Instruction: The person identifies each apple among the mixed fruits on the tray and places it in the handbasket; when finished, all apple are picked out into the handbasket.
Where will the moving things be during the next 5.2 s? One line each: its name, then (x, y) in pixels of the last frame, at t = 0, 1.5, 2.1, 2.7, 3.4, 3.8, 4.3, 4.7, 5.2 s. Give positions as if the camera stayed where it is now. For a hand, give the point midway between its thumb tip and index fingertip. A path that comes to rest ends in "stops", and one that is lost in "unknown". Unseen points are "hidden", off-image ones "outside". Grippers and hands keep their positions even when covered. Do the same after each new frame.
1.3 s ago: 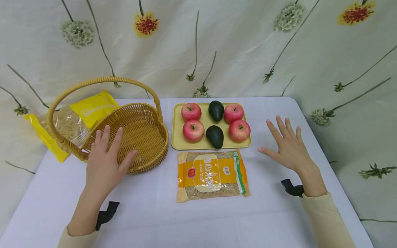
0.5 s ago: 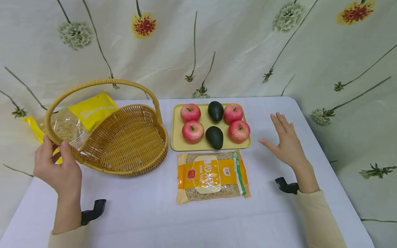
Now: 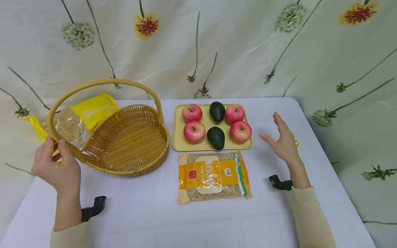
red apple: (241, 132) (241, 132) (240, 132) (240, 132) (244, 130) (230, 126) (179, 125) (148, 131) (125, 136)
right hand: (259, 124) (235, 130) (234, 131) (234, 131) (238, 129) (224, 125) (175, 123) (143, 128) (118, 134)

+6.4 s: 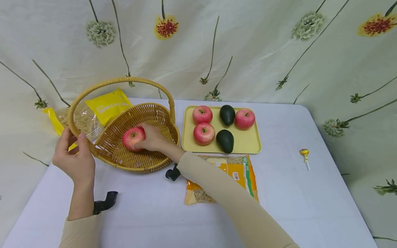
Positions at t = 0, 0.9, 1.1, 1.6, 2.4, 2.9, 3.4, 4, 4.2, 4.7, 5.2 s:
right hand: (128, 136) (127, 135) (128, 134) (146, 134) (200, 123) (204, 122) (203, 125) (201, 127) (199, 128) (198, 130) (197, 131)

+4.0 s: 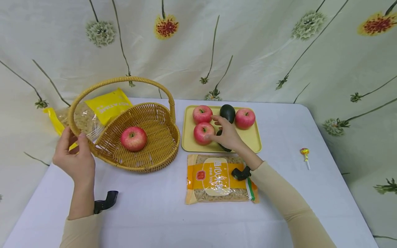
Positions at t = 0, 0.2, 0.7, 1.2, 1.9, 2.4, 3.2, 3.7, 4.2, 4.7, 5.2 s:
red apple: (204, 134) (204, 134) (204, 133) (203, 133) (204, 133) (203, 133) (211, 123) (197, 127) (168, 134) (149, 142) (140, 150)
right hand: (201, 126) (199, 128) (199, 129) (198, 131) (198, 132) (197, 131) (205, 122) (192, 126) (162, 132) (143, 140) (133, 148)

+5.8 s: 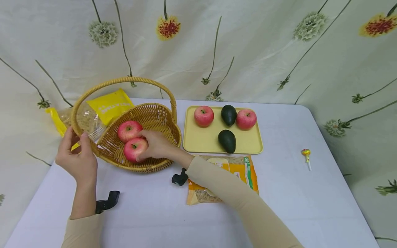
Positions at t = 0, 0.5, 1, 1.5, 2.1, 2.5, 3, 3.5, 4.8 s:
right hand: (129, 147) (129, 148) (143, 141) (178, 128) (198, 111) (200, 108) (199, 107) (199, 108) (196, 113)

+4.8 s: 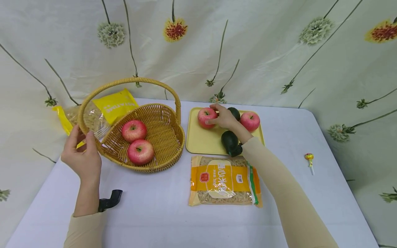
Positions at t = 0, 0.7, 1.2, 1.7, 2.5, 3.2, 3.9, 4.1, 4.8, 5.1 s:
red apple: (207, 118) (207, 118) (210, 117) (204, 128) (158, 124) (154, 125) stops
right hand: (200, 114) (200, 114) (204, 113) (198, 126) (152, 120) (147, 121) stops

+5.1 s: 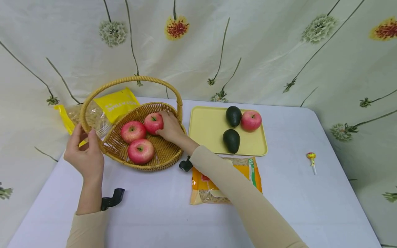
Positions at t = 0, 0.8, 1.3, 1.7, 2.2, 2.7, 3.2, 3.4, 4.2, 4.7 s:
right hand: (150, 122) (150, 123) (162, 130) (186, 132) (219, 125) (247, 115) (257, 111) (257, 111) (252, 114) (250, 116)

